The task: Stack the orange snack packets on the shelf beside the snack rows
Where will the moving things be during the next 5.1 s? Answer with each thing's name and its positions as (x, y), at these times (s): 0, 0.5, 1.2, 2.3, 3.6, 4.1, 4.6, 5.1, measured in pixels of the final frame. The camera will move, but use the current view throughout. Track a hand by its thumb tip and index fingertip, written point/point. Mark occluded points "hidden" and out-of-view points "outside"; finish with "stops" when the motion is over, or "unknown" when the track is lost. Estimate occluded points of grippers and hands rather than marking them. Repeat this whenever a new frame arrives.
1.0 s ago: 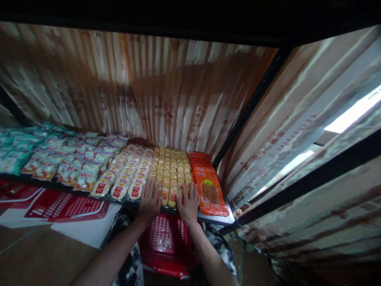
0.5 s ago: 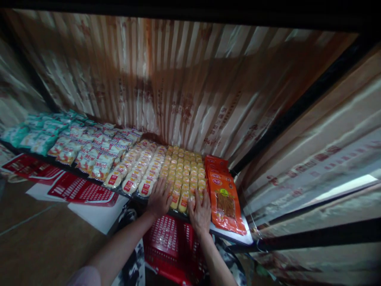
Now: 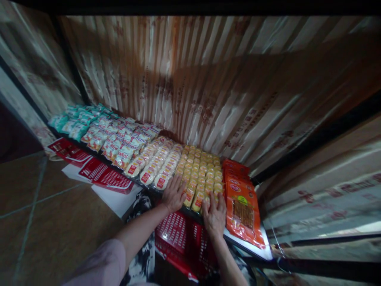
left hand: (186, 194)/(187, 181) (187, 194)/(188, 180) (184, 195)/(187, 183) (183, 194)/(187, 183) (193, 201)/(200, 191) (202, 206)/(209, 195) (207, 212)/(214, 201) (207, 216)/(215, 205)
right hand: (204, 201)/(211, 192) (205, 202)/(213, 191) (199, 202)/(206, 191) (198, 202)/(207, 192) (218, 204)/(222, 194) (235, 214)/(241, 205) stops

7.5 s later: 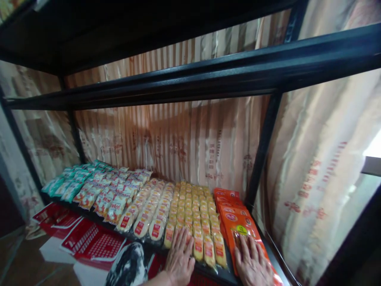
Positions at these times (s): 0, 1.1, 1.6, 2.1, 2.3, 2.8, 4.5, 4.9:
left hand: (189, 260)/(193, 239) (175, 246)/(177, 227) (162, 242)/(162, 223) (160, 242)/(162, 224) (149, 235)/(151, 218) (147, 233)/(150, 217) stops
right hand: (238, 255)/(235, 238) (242, 260)/(233, 238) (199, 239)/(198, 224) (190, 237)/(194, 220) (191, 242)/(198, 226) (166, 236)/(171, 221) unknown

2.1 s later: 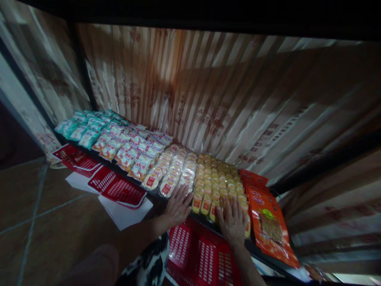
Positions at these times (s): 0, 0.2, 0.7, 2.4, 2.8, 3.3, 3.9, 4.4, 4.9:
left hand: (190, 208)/(194, 194) (179, 200)/(181, 186) (174, 196)/(178, 184) (176, 196)/(177, 181) (176, 196)/(177, 182) (175, 195)/(176, 181) (176, 196)/(177, 181) (176, 196)/(178, 183) (175, 196)/(178, 184)
right hand: (219, 210)/(227, 197) (221, 214)/(234, 205) (194, 203)/(201, 192) unknown

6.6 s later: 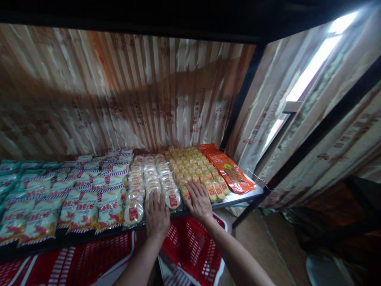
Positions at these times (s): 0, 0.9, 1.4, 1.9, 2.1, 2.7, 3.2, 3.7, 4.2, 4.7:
left hand: (167, 206)/(163, 194) (165, 207)/(163, 192) (166, 205)/(165, 192) (167, 203)/(165, 190) (168, 206)/(165, 190) (144, 217)/(146, 202) (150, 199)/(153, 188) (147, 226)/(150, 210) (145, 235)/(144, 217) (144, 233)/(143, 216)

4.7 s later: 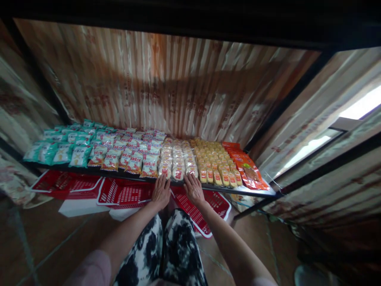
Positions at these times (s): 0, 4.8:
left hand: (169, 190)/(170, 180) outside

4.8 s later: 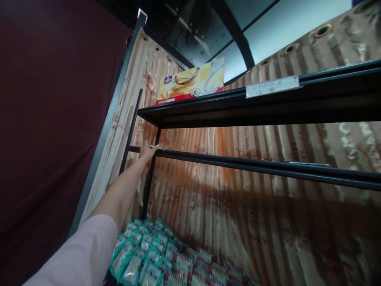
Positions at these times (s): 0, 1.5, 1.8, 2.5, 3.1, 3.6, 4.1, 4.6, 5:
black smartphone in a pale case: (154, 147) (166, 220) outside hidden hidden hidden hidden hidden hidden
left hand: (157, 146)/(147, 141) (161, 237)/(141, 213) outside unknown

